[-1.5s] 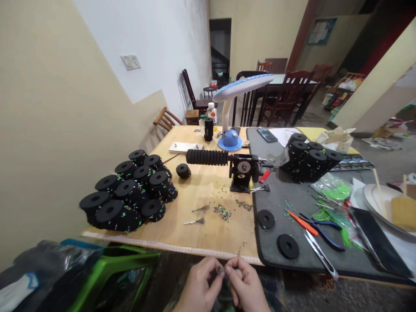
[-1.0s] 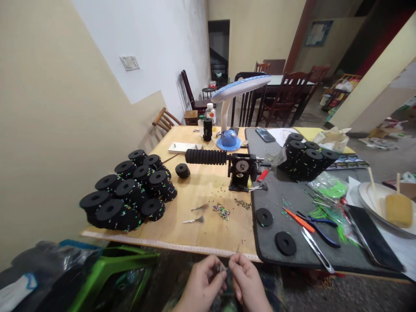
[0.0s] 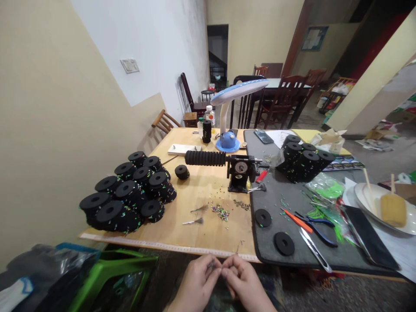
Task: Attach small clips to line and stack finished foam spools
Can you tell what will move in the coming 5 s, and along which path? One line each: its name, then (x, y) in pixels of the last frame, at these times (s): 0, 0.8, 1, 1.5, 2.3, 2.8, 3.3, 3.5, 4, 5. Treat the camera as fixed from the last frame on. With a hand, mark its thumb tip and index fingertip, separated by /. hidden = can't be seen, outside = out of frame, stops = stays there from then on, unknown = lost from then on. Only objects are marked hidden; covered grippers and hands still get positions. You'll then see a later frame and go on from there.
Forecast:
silver thread snips: (315, 250) (315, 250) (315, 250) (315, 250) (315, 250) (315, 250) (311, 241) (313, 244) (243, 254) (243, 248)
bundle of small metal clips: (211, 268) (182, 245) (182, 243) (188, 236) (198, 222) stops
thin fishing line with small fittings: (235, 254) (226, 249) (226, 248) hidden hidden (226, 239) (228, 243) (228, 245) (230, 250) (232, 251)
left hand: (221, 268)/(221, 275) (194, 247)/(192, 251) (194, 245)/(192, 248) (203, 240)/(199, 243) (203, 238)/(204, 235) (229, 239)/(225, 246) (223, 225)/(221, 232) (223, 232)/(221, 239) (228, 246)/(227, 253) (230, 248)/(230, 256)
right hand: (220, 266)/(225, 273) (236, 246)/(235, 253) (235, 245)/(233, 252) (218, 248)/(215, 233) (226, 239)/(226, 246) (230, 243)/(226, 246) (317, 249)/(314, 251) (322, 251)/(323, 255) (243, 257)/(242, 259) (242, 253)/(244, 262)

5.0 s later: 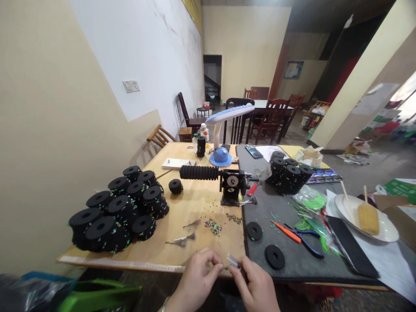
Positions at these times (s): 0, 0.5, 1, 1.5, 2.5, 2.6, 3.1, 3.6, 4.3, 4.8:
silver thread snips: (234, 262) (295, 254) (307, 262) stops
left hand: (222, 263)/(222, 271) (219, 256)/(215, 264) (203, 260)/(204, 269) (170, 265)/(172, 268) (184, 292)/(192, 282) (184, 293)/(192, 280) (183, 292)/(194, 271) (187, 290)/(195, 272) (221, 263)/(217, 275) (218, 258)/(213, 268)
right hand: (233, 266)/(236, 277) (296, 258)/(297, 253) (204, 276)/(200, 261) (202, 268)/(201, 276) (198, 267)/(198, 272) (198, 267)/(198, 272) (220, 268)/(216, 274) (228, 270)/(225, 276) (229, 276)/(224, 276) (238, 272)/(232, 273)

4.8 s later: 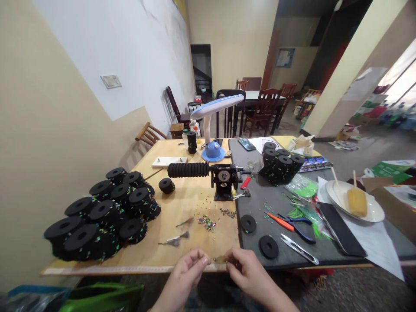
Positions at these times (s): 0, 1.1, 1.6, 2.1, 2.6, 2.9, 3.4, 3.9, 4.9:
thin fishing line with small fittings: (215, 259) (216, 259) (218, 257) (220, 256) (219, 254) (221, 257) (223, 260) (222, 257) (223, 255)
left hand: (210, 255)/(205, 265) (203, 254)/(200, 262) (206, 252)/(202, 261) (209, 248)/(204, 258) (208, 247)/(203, 256) (215, 252)/(209, 260) (223, 255)/(215, 264) (219, 248)/(211, 257) (221, 246)/(212, 254)
right hand: (231, 265)/(225, 268) (232, 266)/(234, 276) (238, 265)/(240, 272) (232, 268)/(228, 264) (234, 262)/(235, 275) (231, 260)/(228, 269) (226, 261)/(220, 264) (222, 259)/(225, 264) (227, 259)/(227, 266)

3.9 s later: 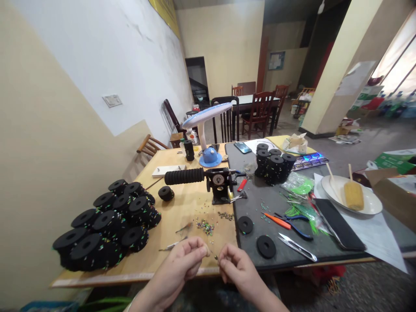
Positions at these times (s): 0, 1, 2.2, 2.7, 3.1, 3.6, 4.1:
right hand: (216, 259)/(220, 265) (221, 258)/(223, 267) (219, 257)/(219, 266) (219, 257)/(216, 260) (217, 254)/(217, 250) (218, 252)/(217, 260) (220, 255)/(218, 262)

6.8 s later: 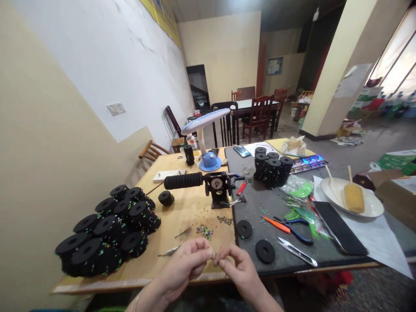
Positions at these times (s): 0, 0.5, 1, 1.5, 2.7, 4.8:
thin fishing line with small fittings: (215, 255) (214, 257) (214, 252) (213, 254) (187, 273) (186, 275)
left hand: (215, 250)/(209, 258) (218, 252)/(208, 260) (216, 247)/(207, 254) (214, 248)/(205, 256) (185, 271)/(186, 279) outside/(188, 291)
right hand: (219, 259)/(217, 267) (214, 255)/(217, 261) (217, 252)/(216, 263) (217, 255)/(219, 266) (199, 270)/(199, 279) (201, 273)/(200, 282)

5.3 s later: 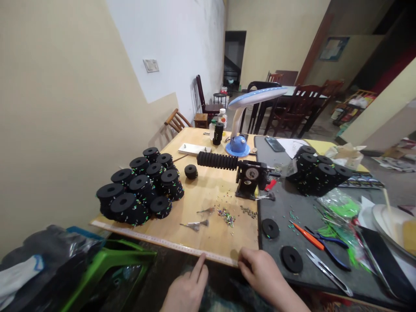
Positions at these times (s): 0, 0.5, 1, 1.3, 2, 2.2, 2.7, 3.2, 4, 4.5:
black foam spool: (291, 259) (291, 259) (291, 259) (292, 260) (283, 260) (270, 246) (241, 227) (245, 239) (243, 245) (240, 241)
thin fishing line with small fittings: (224, 259) (227, 260) (241, 245) (252, 258) hidden hidden hidden hidden hidden hidden
left hand: (194, 280)/(204, 268) (196, 279)/(204, 272) (205, 255)/(206, 244) (222, 264)/(225, 253) (258, 266)/(261, 250) (266, 258)/(269, 246) (242, 231)/(239, 223) (242, 263)/(243, 224) (233, 261)/(248, 238) (234, 255)/(244, 233)
right hand: (244, 262)/(240, 268) (248, 264)/(246, 269) (249, 249)/(244, 247) (296, 257)/(300, 250) (287, 261)/(289, 262) (277, 251)/(275, 246) (258, 237)/(247, 228) (255, 242)/(245, 244) (251, 235)/(251, 245) (250, 240)/(253, 251)

